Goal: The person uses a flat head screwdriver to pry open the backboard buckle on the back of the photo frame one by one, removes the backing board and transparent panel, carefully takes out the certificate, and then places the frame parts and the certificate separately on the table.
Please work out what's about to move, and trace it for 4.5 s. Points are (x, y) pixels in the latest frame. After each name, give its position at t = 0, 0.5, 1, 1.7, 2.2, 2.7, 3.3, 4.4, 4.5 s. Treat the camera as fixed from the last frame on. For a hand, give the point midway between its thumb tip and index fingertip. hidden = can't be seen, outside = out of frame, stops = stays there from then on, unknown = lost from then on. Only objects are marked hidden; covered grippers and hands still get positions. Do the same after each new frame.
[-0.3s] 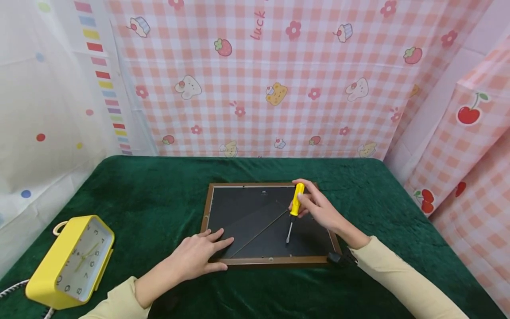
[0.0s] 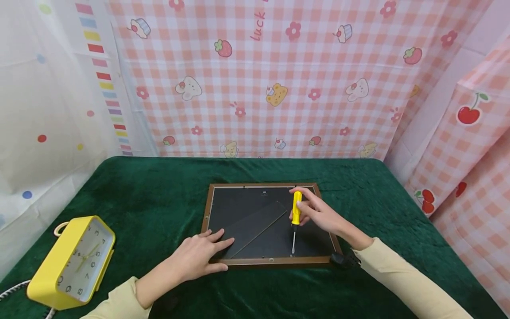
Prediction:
yellow-handled flat head screwdriver: (296, 218) (294, 220) (290, 221) (288, 222) (290, 221) (288, 222) (288, 222) (297, 241) (297, 238)
right hand: (291, 195) (289, 197) (284, 199) (282, 198) (282, 197) (281, 198) (282, 198) (291, 229) (291, 224)

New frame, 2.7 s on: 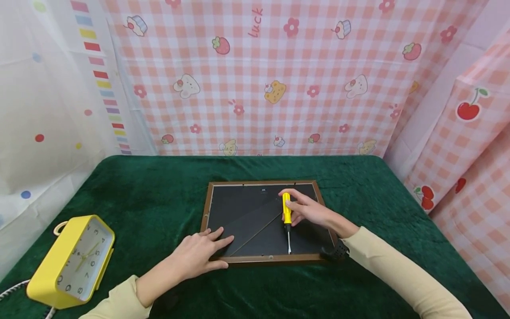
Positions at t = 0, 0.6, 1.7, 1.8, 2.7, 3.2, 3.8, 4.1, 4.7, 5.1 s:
yellow-handled flat head screwdriver: (287, 220) (287, 220) (296, 239) (296, 236) (323, 192) (322, 195) (312, 190) (322, 194) (343, 227) (337, 254)
left hand: (231, 247) (232, 248) (232, 247) (232, 247) (232, 247) (232, 248) (230, 249) (217, 228) (215, 195) (224, 190)
right hand: (280, 196) (281, 196) (290, 227) (290, 222) (324, 173) (322, 179) (309, 173) (317, 178) (326, 209) (321, 231)

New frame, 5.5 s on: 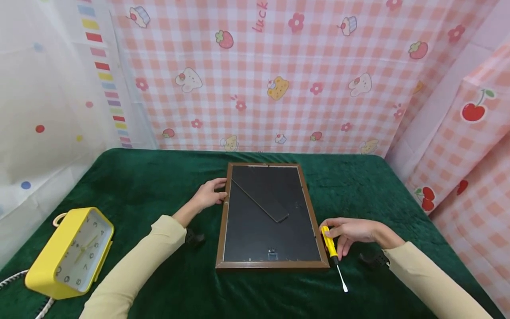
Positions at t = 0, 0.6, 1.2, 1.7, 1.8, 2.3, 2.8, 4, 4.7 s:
yellow-handled flat head screwdriver: (332, 253) (293, 201) (256, 222) (255, 225) (255, 226) (254, 223) (253, 225) (251, 227) (253, 243)
left hand: (228, 185) (231, 213) (229, 225) (231, 240) stops
right hand: (319, 230) (294, 182) (254, 200) (248, 201) (249, 201) (250, 199) (249, 202) (247, 206) (249, 231)

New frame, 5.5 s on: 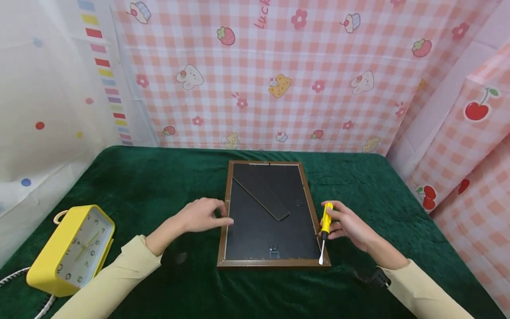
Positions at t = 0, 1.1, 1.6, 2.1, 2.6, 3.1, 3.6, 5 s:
yellow-handled flat head screwdriver: (326, 229) (334, 255) (345, 232) (341, 202) (326, 191) (330, 196) (332, 205) (383, 230)
brown wooden photo frame: (269, 211) (269, 212) (271, 214) (269, 218) (264, 221) (264, 223) (261, 235) (260, 242)
black backing board with stand: (269, 211) (269, 212) (271, 214) (269, 218) (264, 221) (264, 223) (261, 235) (259, 242)
left hand: (230, 216) (231, 160) (215, 176) (200, 212) (197, 241) (200, 235) (194, 247) (196, 224)
right hand: (319, 204) (329, 234) (341, 213) (337, 186) (319, 176) (320, 179) (320, 187) (387, 217)

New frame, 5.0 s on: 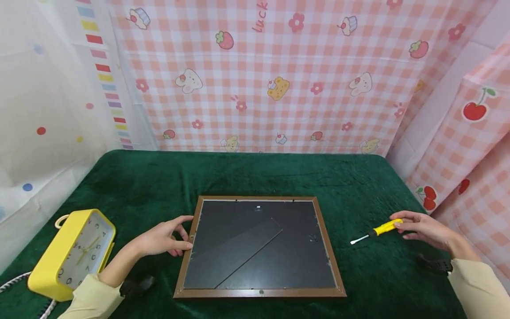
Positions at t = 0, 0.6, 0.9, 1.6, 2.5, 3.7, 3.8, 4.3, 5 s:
yellow-handled flat head screwdriver: (380, 230) (383, 237) (391, 235) stops
black backing board with stand: (259, 244) (259, 244) (259, 244) (259, 244) (260, 242) (277, 241) (278, 240) (277, 241) (288, 236)
left hand: (195, 226) (195, 226) (199, 209) (205, 200) stops
right hand: (387, 217) (389, 226) (363, 205) (262, 230) (261, 231) (285, 214) (296, 202) (324, 199) (333, 197)

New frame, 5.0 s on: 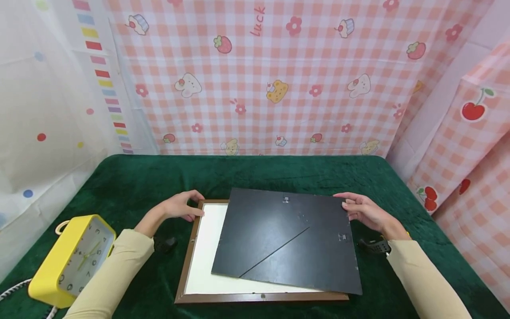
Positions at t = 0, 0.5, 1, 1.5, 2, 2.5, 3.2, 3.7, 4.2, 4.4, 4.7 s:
black backing board with stand: (288, 238) (333, 195) (363, 185) (364, 187) stops
white certificate sheet: (206, 250) (206, 250) (206, 250) (206, 250) (206, 250) (206, 250) (206, 250) (206, 250) (206, 250) (260, 240) (259, 240)
right hand: (333, 199) (387, 191) (413, 202) (407, 208) (405, 212) unknown

